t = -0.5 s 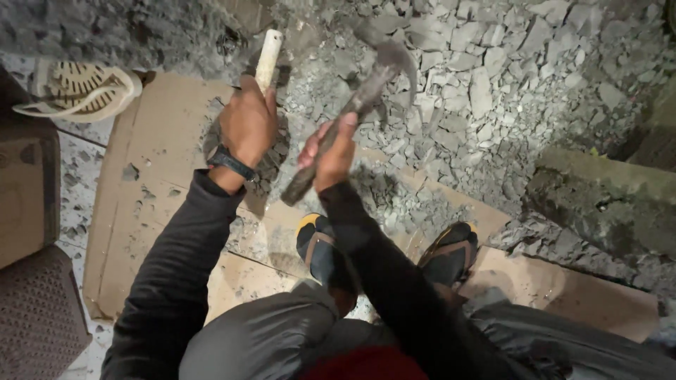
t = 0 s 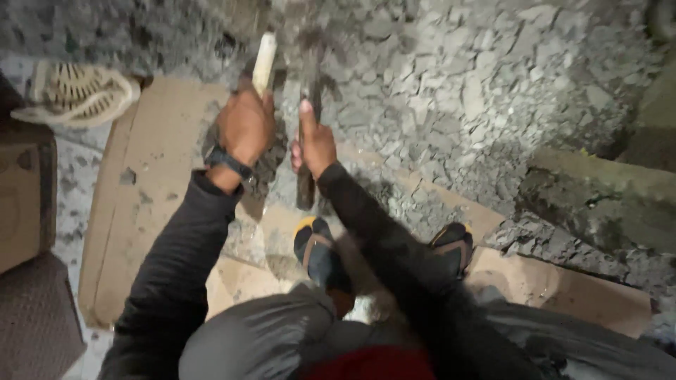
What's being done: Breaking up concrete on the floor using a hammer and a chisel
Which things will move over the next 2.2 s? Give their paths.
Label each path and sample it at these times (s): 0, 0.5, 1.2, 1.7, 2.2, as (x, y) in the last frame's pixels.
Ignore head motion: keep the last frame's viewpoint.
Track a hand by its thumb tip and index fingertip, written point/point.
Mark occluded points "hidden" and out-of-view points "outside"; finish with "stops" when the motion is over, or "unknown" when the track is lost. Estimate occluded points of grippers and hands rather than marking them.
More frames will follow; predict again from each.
claw hammer with dark handle: (309, 111) (316, 110) (348, 118) (348, 117) (336, 138)
chisel with white handle: (262, 72) (265, 73) (260, 77) (257, 72) (270, 91)
left hand: (269, 94)/(249, 94) (267, 95)/(251, 97) (264, 95)/(252, 106) (265, 96)/(250, 104) (266, 118)/(256, 114)
right hand: (308, 119)/(305, 129) (311, 110)/(304, 141) (340, 110)/(334, 142) (330, 126)/(330, 132) (319, 152)/(324, 164)

